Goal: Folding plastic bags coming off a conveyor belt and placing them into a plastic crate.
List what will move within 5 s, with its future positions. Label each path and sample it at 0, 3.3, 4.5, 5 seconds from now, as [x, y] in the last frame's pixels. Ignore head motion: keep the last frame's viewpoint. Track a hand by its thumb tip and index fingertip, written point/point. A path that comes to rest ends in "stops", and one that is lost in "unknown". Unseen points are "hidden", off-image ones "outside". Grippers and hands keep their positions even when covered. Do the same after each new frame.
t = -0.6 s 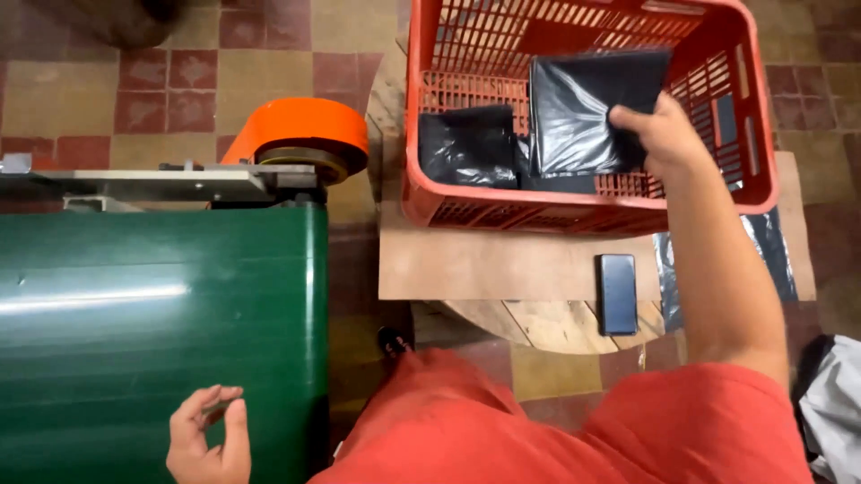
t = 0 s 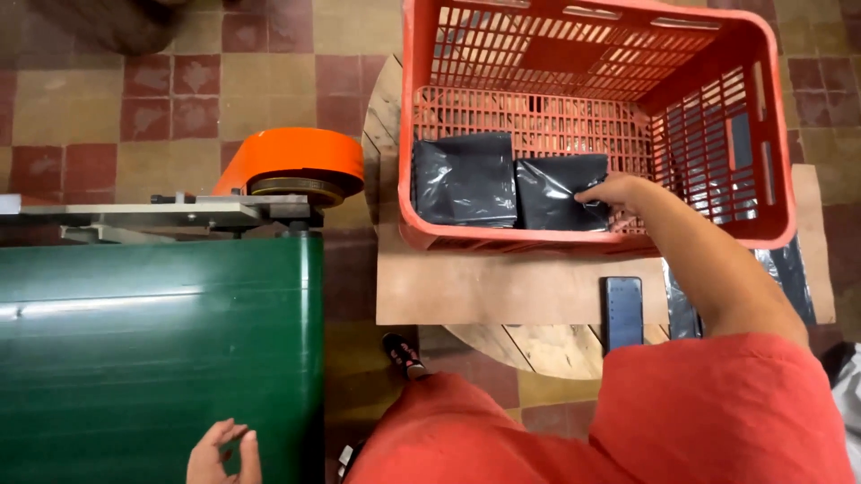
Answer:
left hand: [248, 435]/[233, 421] outside outside outside
right hand: [575, 201]/[593, 199] [240, 427]/[228, 400] [242, 428]/[251, 409] [264, 423]/[235, 438]

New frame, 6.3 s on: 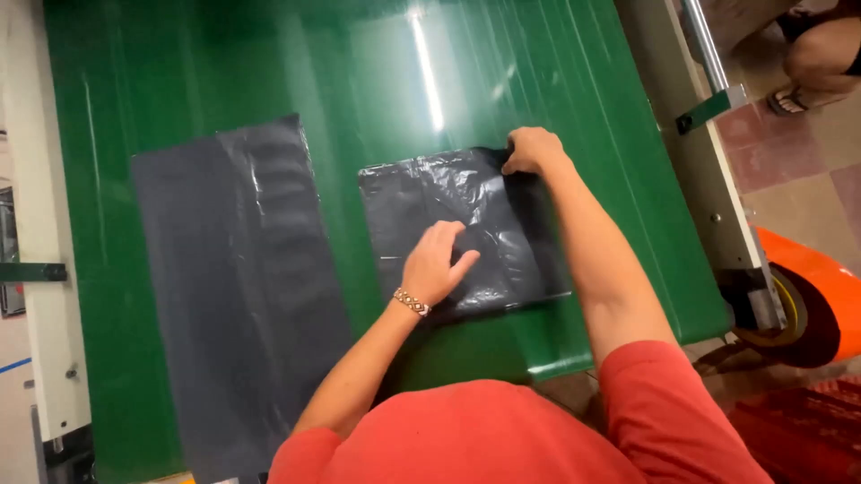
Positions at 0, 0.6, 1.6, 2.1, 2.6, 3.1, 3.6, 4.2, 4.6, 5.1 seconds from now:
black plastic bag: [464, 231] [466, 271] [461, 283] [492, 300] [512, 288] [501, 291] stops
black plastic bag: [242, 296] [242, 296] [242, 296] [242, 296] [242, 296] [249, 322] [241, 329] [227, 333] [225, 344] [283, 260]
left hand: [475, 253]/[462, 231] [364, 245]/[402, 248] [430, 332]/[404, 274] [473, 354]/[459, 348] [482, 270]/[464, 268] [382, 450]/[347, 402] [324, 446]/[326, 423] outside/[198, 464] outside [157, 236]/[153, 234]
right hand: [503, 171]/[513, 152] [546, 291]/[539, 290] [498, 277]/[528, 231] [455, 361]/[453, 348] [531, 310]/[536, 310] [384, 401]/[372, 382] [350, 427]/[308, 407] outside [341, 452]/[337, 446] [302, 215]/[302, 207]

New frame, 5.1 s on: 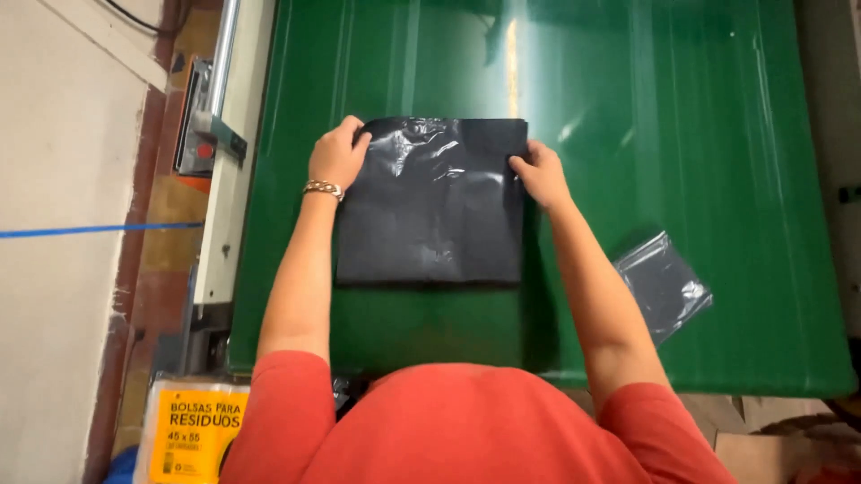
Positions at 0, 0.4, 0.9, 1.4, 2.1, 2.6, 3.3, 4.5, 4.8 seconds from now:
black plastic bag: [663, 286] [663, 286] [663, 286] [663, 286] [663, 286] [663, 286] [663, 286] [808, 369] outside
black plastic bag: [433, 202] [430, 203] [429, 223] [421, 244] [452, 270] [470, 260] [591, 285] [759, 330] outside
left hand: [368, 136]/[363, 133] [366, 139]/[354, 127] [354, 164]/[407, 183] [337, 227]/[326, 213] [434, 323]/[424, 318] [451, 248]/[426, 245] [595, 280]/[583, 265] [812, 354]/[826, 336] [788, 340]/[809, 320]
right hand: [508, 158]/[506, 151] [485, 149]/[503, 113] [483, 175]/[489, 176] [500, 275]/[491, 271] [429, 333]/[418, 321] [481, 293]/[477, 283] [608, 314]/[640, 294] [842, 374]/[835, 343] outside

